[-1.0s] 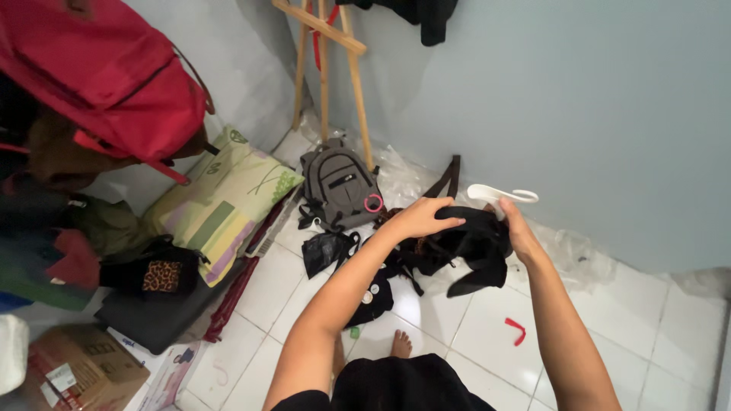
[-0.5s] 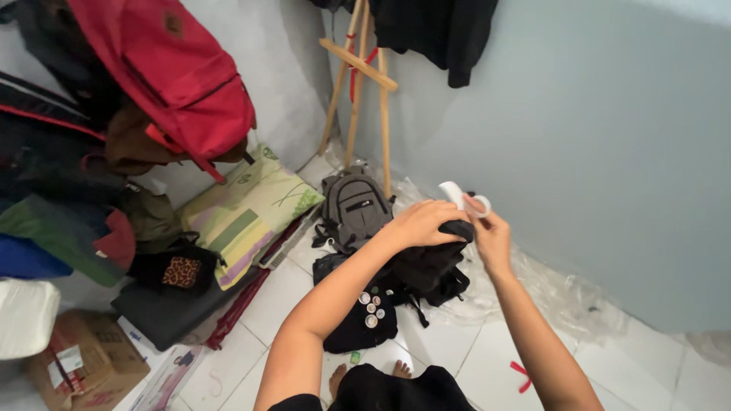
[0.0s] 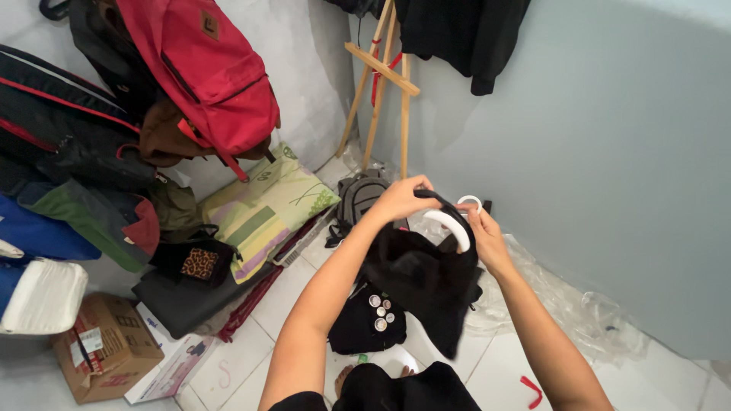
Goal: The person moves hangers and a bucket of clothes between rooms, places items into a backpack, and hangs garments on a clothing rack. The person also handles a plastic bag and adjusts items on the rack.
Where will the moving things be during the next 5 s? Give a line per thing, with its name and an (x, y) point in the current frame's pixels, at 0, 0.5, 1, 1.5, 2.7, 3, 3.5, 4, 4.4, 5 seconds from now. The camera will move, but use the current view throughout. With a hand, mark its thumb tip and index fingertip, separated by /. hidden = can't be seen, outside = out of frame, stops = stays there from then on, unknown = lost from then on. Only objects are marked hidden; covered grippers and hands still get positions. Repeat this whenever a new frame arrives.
white plastic bag hanger: (457, 223) (465, 203) (449, 173) (397, 118) (391, 206) (409, 214) (403, 228) (378, 202) (373, 189) (354, 147)
black fabric bag: (432, 276) (476, 267) (455, 220) (405, 199) (376, 208) (387, 209) (382, 214) (379, 192) (370, 206) (415, 223)
leopard print tote bag: (438, 276) (438, 276) (438, 276) (438, 276) (438, 276) (438, 276) (430, 265) (431, 215) (430, 187) (453, 175)
left hand: (438, 205)/(430, 195) (441, 204)/(451, 186) (448, 181)/(442, 164) (398, 129)/(392, 118) (397, 214)/(385, 202) (416, 219)/(406, 213) (410, 233)/(401, 227) (393, 205)/(377, 197) (396, 185)/(370, 183) (373, 151)/(350, 136)
right hand: (473, 209)/(454, 208) (481, 192)/(470, 191) (473, 178)/(469, 181) (428, 188)/(453, 160) (441, 212)/(446, 199) (447, 237)/(446, 225) (437, 254)/(434, 249) (434, 170)/(431, 173) (471, 112)/(462, 110) (523, 111)/(519, 105)

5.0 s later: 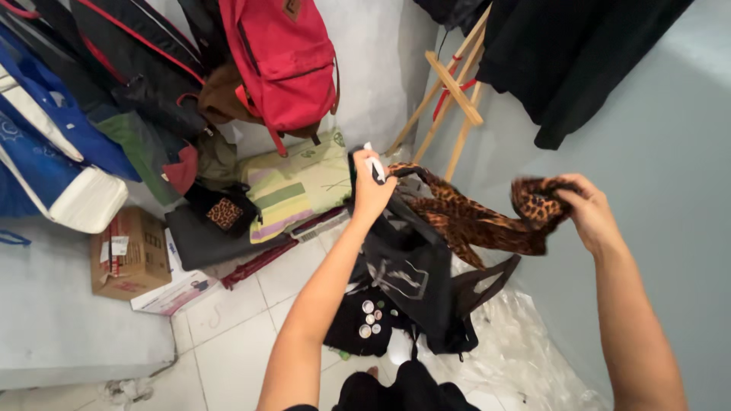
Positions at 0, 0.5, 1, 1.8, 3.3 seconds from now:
white plastic bag hanger: (375, 168) (403, 177) (377, 190) (405, 208) (397, 220)
black fabric bag: (405, 260) (355, 222) (349, 266) (376, 281) (357, 289)
leopard print tote bag: (480, 219) (424, 250) (414, 243) (444, 218) (420, 258)
left hand: (392, 178)/(373, 157) (421, 188)/(407, 167) (395, 204)/(378, 180) (404, 211)/(408, 179) (395, 244)/(426, 196)
right hand: (558, 190)/(556, 182) (483, 233)/(469, 194) (450, 196)/(446, 205) (435, 190)/(433, 175) (427, 201)/(430, 197)

